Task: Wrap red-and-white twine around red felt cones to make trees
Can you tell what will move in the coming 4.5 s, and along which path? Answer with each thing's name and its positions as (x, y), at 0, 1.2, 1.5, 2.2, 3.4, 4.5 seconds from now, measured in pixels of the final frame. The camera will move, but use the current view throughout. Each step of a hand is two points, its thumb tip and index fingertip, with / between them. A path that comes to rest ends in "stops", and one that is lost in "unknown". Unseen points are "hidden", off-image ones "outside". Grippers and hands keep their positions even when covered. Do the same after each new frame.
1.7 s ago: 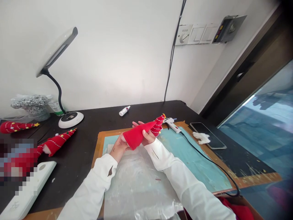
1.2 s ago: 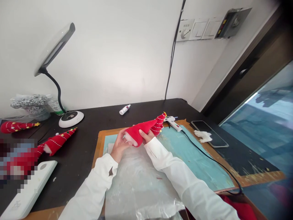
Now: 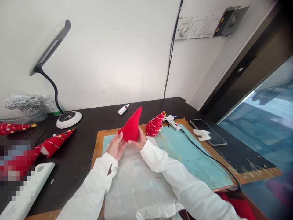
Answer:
left hand: (123, 131)/(125, 129) (126, 137)/(131, 135) (120, 132)/(130, 132) (128, 136)/(126, 125) (122, 132)/(122, 132) (131, 140)/(128, 130)
right hand: (128, 140)/(132, 126) (134, 139)/(132, 129) (137, 137)/(134, 134) (133, 137)/(134, 132) (131, 134)/(134, 130) (136, 130)/(134, 125)

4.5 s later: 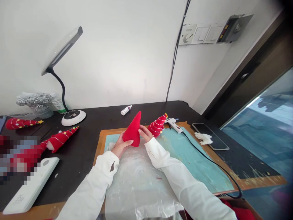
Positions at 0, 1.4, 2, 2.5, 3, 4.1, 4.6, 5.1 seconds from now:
plain red felt cone with white stuffing: (133, 131) (134, 133) (135, 131) (135, 131) (134, 131) (134, 132) (135, 133) (142, 131)
left hand: (133, 139)/(130, 130) (126, 134)/(127, 135) (124, 132)/(124, 133) (122, 131)/(124, 132) (123, 131)/(123, 131) (127, 134)/(128, 134) (129, 137)/(131, 139) (131, 142)/(134, 136)

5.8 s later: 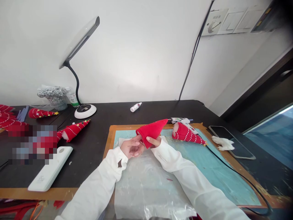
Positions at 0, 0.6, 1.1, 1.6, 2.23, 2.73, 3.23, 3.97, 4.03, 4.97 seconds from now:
plain red felt cone with white stuffing: (150, 132) (150, 131) (150, 132) (156, 131) (148, 138) (146, 140) (149, 136) (147, 138) stops
left hand: (140, 144)/(151, 136) (140, 144)/(152, 136) (140, 147)/(153, 135) (141, 146)/(154, 135) (142, 148)/(149, 155) (142, 152)/(145, 158) (141, 148)/(147, 154) (142, 148)/(146, 155) (142, 149)/(146, 157) (141, 147)/(144, 158)
right hand: (146, 136)/(142, 132) (150, 129)/(142, 129) (155, 132)/(141, 131) (162, 123)/(156, 121) (150, 131)/(146, 128) (146, 137)/(141, 135) (159, 128)/(147, 126) (155, 126)/(152, 123) (155, 126)/(151, 122) unknown

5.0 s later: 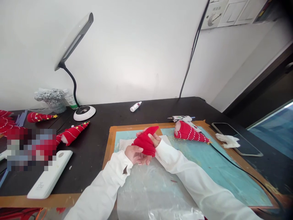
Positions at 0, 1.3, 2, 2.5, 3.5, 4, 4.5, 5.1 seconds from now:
plain red felt cone with white stuffing: (146, 141) (153, 129) (151, 128) stops
left hand: (142, 149)/(146, 161) (143, 136)/(153, 143) (153, 146)/(153, 134) (142, 137)/(141, 130) (138, 135)/(139, 133) (141, 136)/(143, 131) (143, 139)/(145, 136) (142, 136)/(142, 135)

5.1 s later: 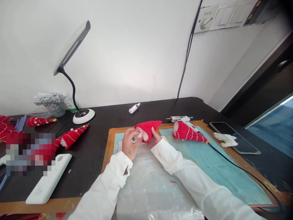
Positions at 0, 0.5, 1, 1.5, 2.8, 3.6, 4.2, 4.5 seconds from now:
plain red felt cone with white stuffing: (147, 130) (148, 130) (148, 129) (148, 130) (139, 133) (140, 135) (143, 137) (144, 139)
left hand: (140, 137)/(140, 136) (140, 136)/(140, 135) (141, 136)/(140, 134) (141, 138)/(143, 137) (145, 140)/(138, 128) (141, 136)/(142, 131) (144, 138)/(142, 135) (143, 137)/(140, 132)
right hand: (150, 126)/(141, 126) (152, 125)/(143, 125) (156, 123)/(143, 125) (152, 125)/(143, 126) (141, 147)/(140, 129) (143, 137)/(142, 126) (143, 135)/(142, 129) (144, 133)/(143, 129)

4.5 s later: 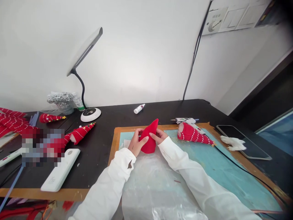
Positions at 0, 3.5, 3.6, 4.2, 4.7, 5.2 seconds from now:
plain red felt cone with white stuffing: (149, 137) (152, 128) (154, 129) (152, 130) (154, 126) (148, 126)

